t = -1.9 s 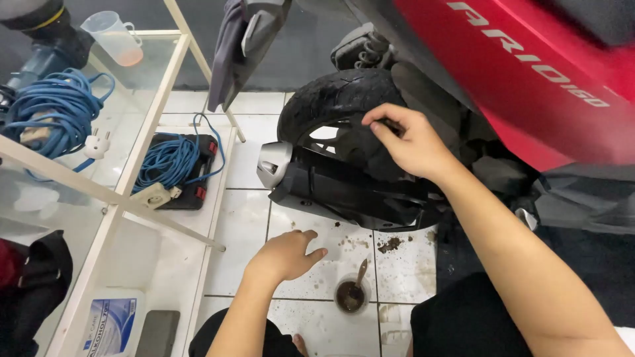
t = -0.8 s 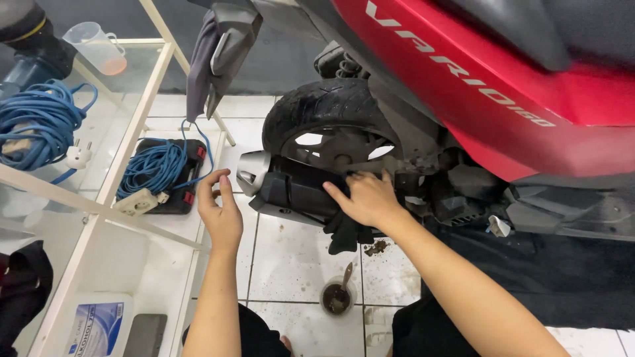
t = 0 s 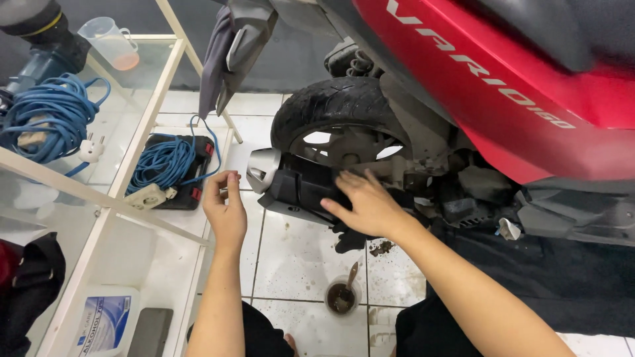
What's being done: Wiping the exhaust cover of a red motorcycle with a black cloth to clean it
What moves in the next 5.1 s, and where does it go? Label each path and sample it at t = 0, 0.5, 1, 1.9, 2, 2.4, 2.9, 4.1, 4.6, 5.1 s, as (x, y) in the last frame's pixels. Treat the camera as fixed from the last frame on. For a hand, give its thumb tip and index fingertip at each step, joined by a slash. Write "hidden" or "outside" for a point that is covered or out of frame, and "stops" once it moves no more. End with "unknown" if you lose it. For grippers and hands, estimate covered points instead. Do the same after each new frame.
black cloth: (350, 232) (356, 231) (351, 232) (331, 210) (331, 214) (318, 209) (314, 221) (295, 218) (290, 213) (283, 226)
left hand: (230, 174)/(235, 173) (227, 174)/(234, 173) (223, 175)/(232, 177) (230, 177)/(235, 179) (230, 176)/(235, 179) (229, 178)/(235, 180) (232, 177)/(237, 180) (240, 177)/(242, 180) (242, 178)/(243, 180) (260, 185)/(253, 185)
right hand: (322, 205)/(336, 183) (324, 193)/(333, 175) (318, 192)/(333, 174) (317, 225)/(331, 183) (314, 222)/(326, 182) (299, 243)/(313, 194) (308, 218)/(326, 180) (285, 203)/(273, 202) (295, 181)/(281, 175) (287, 204)/(275, 201)

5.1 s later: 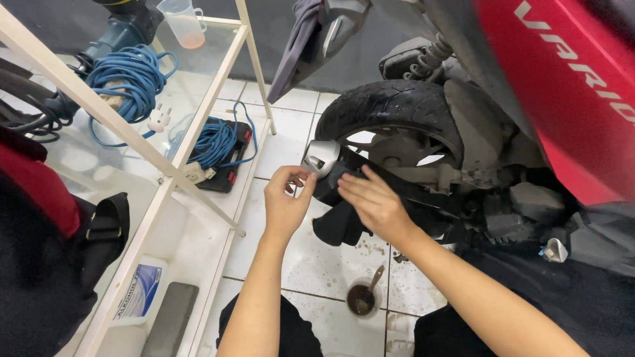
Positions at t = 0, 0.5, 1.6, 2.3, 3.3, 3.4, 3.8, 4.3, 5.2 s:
black cloth: (339, 218) (344, 213) (377, 218) (377, 219) (368, 218) (366, 220) (367, 221) (370, 213) (362, 211)
left hand: (316, 175)/(309, 175) (316, 176)/(314, 175) (342, 190)/(323, 182) stops
right hand: (345, 197)/(334, 193) (345, 186)/(331, 177) (375, 179)/(374, 172) (374, 172)/(376, 168) (355, 182)/(362, 158) (354, 189)/(357, 163) (352, 190)/(360, 165) (353, 167)/(357, 157) (357, 165)/(358, 153)

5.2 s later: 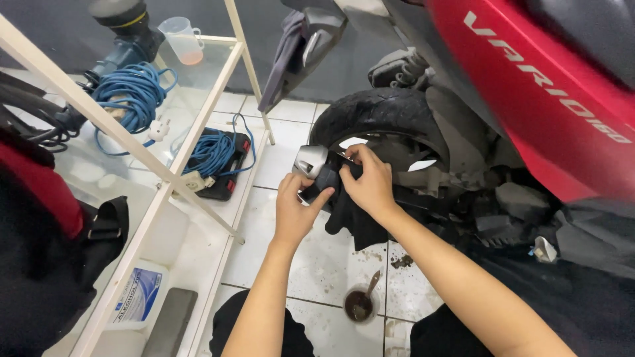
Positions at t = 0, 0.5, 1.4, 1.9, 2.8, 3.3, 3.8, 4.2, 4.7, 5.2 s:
black cloth: (352, 213) (354, 212) (346, 220) (378, 235) (390, 239) (395, 240) (408, 254) (427, 250) (423, 261) (419, 228)
left hand: (332, 191)/(313, 188) (332, 193)/(312, 189) (330, 193)/(313, 186) (314, 189)/(303, 181) (397, 215)/(396, 192) (395, 218)/(393, 194) (395, 219)/(392, 195) (394, 219)/(391, 196) (396, 217)/(396, 194) (355, 187)/(329, 158)
right hand: (346, 169)/(347, 157) (345, 183)/(351, 170) (344, 202)/(346, 177) (387, 230)/(393, 207) (406, 237)/(408, 218) (410, 234)/(410, 219) (432, 247)/(433, 235) (445, 248)/(447, 238) (449, 254)/(457, 244) (434, 222)/(434, 208)

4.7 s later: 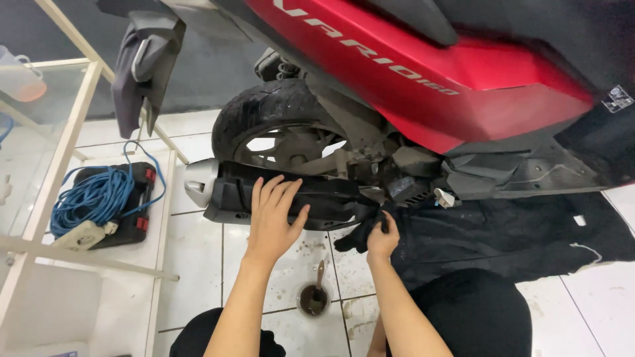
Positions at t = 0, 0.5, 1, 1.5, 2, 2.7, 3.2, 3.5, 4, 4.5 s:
black cloth: (359, 235) (335, 210) (316, 203) (354, 215) (360, 229) (370, 216) (362, 218) (356, 220) (358, 214) (338, 219)
left hand: (307, 206)/(301, 183) (257, 188)/(220, 165) (262, 191)/(223, 165) (257, 190)/(224, 169) (252, 189)/(221, 168) (251, 189)/(220, 167) (252, 190)/(219, 167) (253, 188)/(221, 166) (244, 189)/(212, 168) (246, 193)/(241, 188)
right hand: (380, 222)/(384, 210) (347, 200)/(343, 186) (321, 192)/(316, 183) (366, 207)/(369, 197) (375, 213)/(383, 210) (383, 207)/(387, 206) (376, 214)/(381, 206) (359, 219)/(365, 204) (336, 235)/(346, 209) (302, 237)/(318, 207)

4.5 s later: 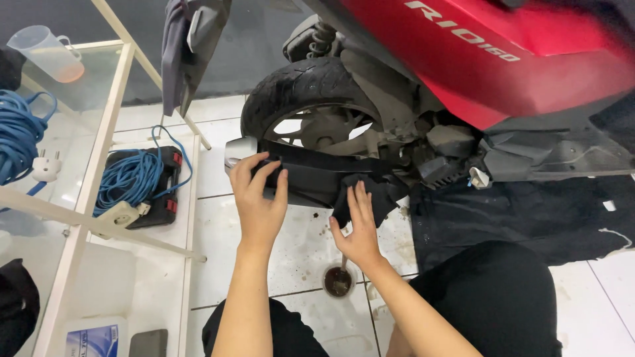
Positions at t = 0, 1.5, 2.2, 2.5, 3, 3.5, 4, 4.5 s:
black cloth: (369, 198) (325, 179) (385, 177) (380, 210) (369, 212) (374, 213) (341, 215) (350, 228)
left hand: (284, 169)/(280, 164) (313, 186)/(310, 174) (314, 182)/(309, 171) (295, 171)/(287, 168) (280, 167)/(272, 165) (279, 166)/(273, 165) (279, 162)/(273, 160) (286, 165)/(280, 160)
right hand: (332, 217)/(349, 186) (334, 187)/(323, 173) (391, 188)/(390, 167) (396, 190)/(408, 185) (398, 175)/(380, 177) (411, 175)/(390, 177) (395, 183)/(356, 194) (356, 203)/(357, 205)

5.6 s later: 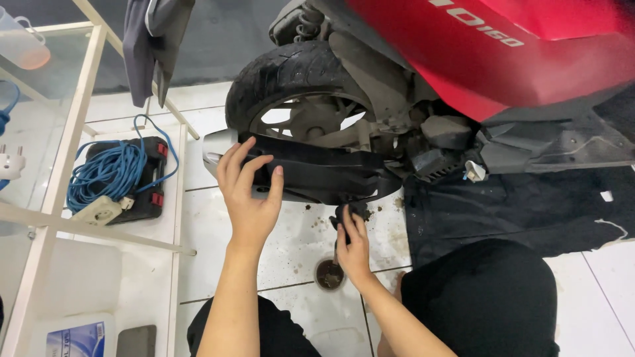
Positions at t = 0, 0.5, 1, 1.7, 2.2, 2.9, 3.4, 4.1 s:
black cloth: (349, 214) (339, 221) (327, 230) (359, 220) (355, 208) (365, 202) (314, 169) (266, 158)
left hand: (280, 165)/(273, 157) (281, 166)/(273, 156) (283, 166)/(275, 159) (280, 168)/(272, 161) (270, 165)/(264, 161) (241, 166)/(233, 164) (203, 171)/(197, 171) (174, 185)/(162, 188)
right hand: (341, 228)/(345, 206) (346, 224)/(351, 203) (337, 219)/(341, 209) (372, 205)/(380, 196) (338, 220)/(349, 191) (363, 213)/(370, 195) (275, 179)/(254, 163) (250, 200)/(241, 195)

